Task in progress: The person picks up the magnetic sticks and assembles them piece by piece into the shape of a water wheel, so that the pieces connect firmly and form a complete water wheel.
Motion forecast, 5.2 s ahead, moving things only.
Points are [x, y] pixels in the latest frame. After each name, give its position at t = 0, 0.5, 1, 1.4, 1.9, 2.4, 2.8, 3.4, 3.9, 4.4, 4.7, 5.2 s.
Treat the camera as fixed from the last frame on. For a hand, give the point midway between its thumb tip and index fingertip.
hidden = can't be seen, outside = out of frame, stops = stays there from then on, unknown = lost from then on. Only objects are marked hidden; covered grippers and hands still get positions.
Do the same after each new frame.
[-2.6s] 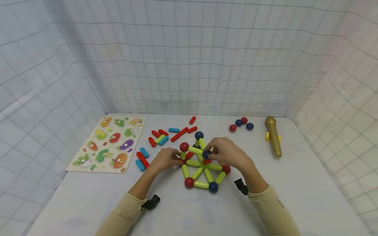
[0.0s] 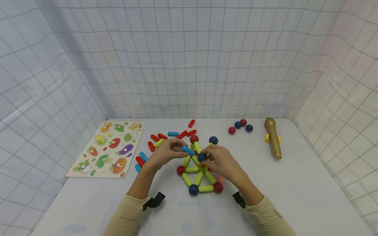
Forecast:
red magnetic stick: [144, 166] [144, 166] [144, 166] [147, 170] [150, 168] [168, 157] [179, 157] [182, 162] stops
left hand: [181, 150] [185, 153] [155, 154] [140, 170] [146, 169] [164, 160] [174, 158] [178, 164] [176, 168] stops
right hand: [195, 159] [195, 159] [195, 159] [195, 159] [195, 159] [195, 159] [195, 159] [195, 159] [198, 156] [223, 129] stops

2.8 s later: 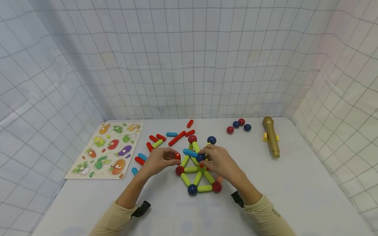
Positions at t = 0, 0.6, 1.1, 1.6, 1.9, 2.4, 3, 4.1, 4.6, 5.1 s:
red magnetic ball: [230, 130] [230, 130] [230, 130] [230, 130] [229, 130] [228, 130] [226, 128] [176, 149] [175, 152] [177, 157]
left hand: [173, 159] [176, 164] stops
right hand: [193, 159] [194, 159] [197, 156] [222, 129] [224, 131] [223, 130] [222, 128] [173, 150] [170, 153] [171, 157]

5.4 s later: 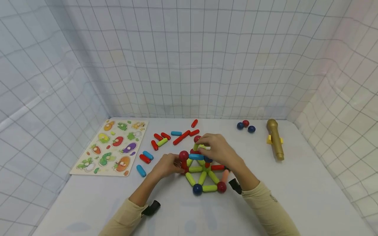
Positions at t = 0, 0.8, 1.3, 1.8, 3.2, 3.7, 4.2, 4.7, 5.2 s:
red magnetic ball: [197, 139] [208, 138] [214, 139] stops
blue magnetic stick: [196, 157] [197, 152] [200, 149] stops
red magnetic stick: [184, 164] [189, 154] [192, 149] stops
red magnetic ball: [184, 156] [188, 147] [192, 142] stops
blue magnetic stick: [148, 155] [148, 155] [150, 155] [151, 156] [196, 158] stops
blue magnetic stick: [141, 170] [141, 170] [141, 170] [141, 170] [141, 170] [143, 172] [171, 170] [186, 168] [186, 170]
left hand: [179, 167] [179, 158] [160, 150] [146, 154] [185, 160] [139, 173] [166, 171] [181, 169] [182, 174]
right hand: [190, 150] [201, 160] stops

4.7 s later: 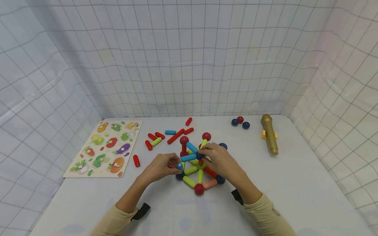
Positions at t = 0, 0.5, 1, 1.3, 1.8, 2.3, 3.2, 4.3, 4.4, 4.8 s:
dark blue magnetic ball: [246, 125] [246, 125] [246, 125] [246, 125] [244, 126] [239, 118] [168, 159] stops
left hand: [174, 168] [176, 173] [175, 173] [173, 171] [171, 171] [170, 169] [170, 167] [168, 168] stops
right hand: [194, 157] [195, 157] [193, 156] [216, 123] [239, 125] [232, 118] [164, 159] [208, 153] [210, 154] [212, 155]

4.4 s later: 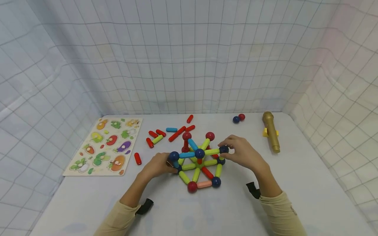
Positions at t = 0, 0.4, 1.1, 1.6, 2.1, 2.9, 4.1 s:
red magnetic stick: [138, 159] [138, 159] [139, 159] [163, 148] [173, 147] [179, 146] [176, 168]
left hand: [171, 166] [169, 168] [132, 154] [157, 145] [168, 143] [171, 146] [160, 156]
right hand: [214, 152] [215, 154] [216, 153] [215, 153] [215, 153] [215, 153] [204, 143]

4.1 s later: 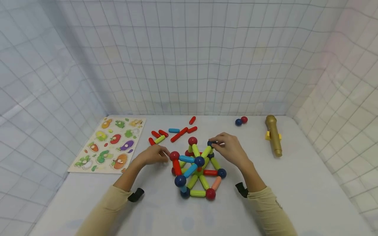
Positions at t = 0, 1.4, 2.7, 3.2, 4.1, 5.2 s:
red magnetic ball: [193, 141] [193, 141] [191, 142] [176, 151] stops
blue magnetic stick: [187, 159] [187, 159] [186, 160] [189, 167] stops
red magnetic stick: [174, 164] [174, 164] hidden [178, 182] [180, 185] [180, 185]
red magnetic ball: [174, 156] [174, 156] [174, 157] [177, 174] [178, 177] [178, 177]
blue magnetic stick: [190, 170] [190, 170] [190, 171] [202, 171] stops
blue magnetic stick: [184, 189] [184, 189] [183, 190] [205, 192] [207, 192] hidden
dark blue magnetic ball: [180, 181] [180, 181] [180, 182] [204, 186] stops
red magnetic stick: [152, 142] [179, 146] [183, 149] hidden hidden hidden
lime green magnetic stick: [159, 139] [159, 139] [159, 139] [159, 139] [164, 137] [182, 144]
left hand: [162, 156] [176, 141] [180, 150] [168, 162] [160, 137] [177, 142]
right hand: [205, 144] [205, 144] [216, 174] [206, 154] stops

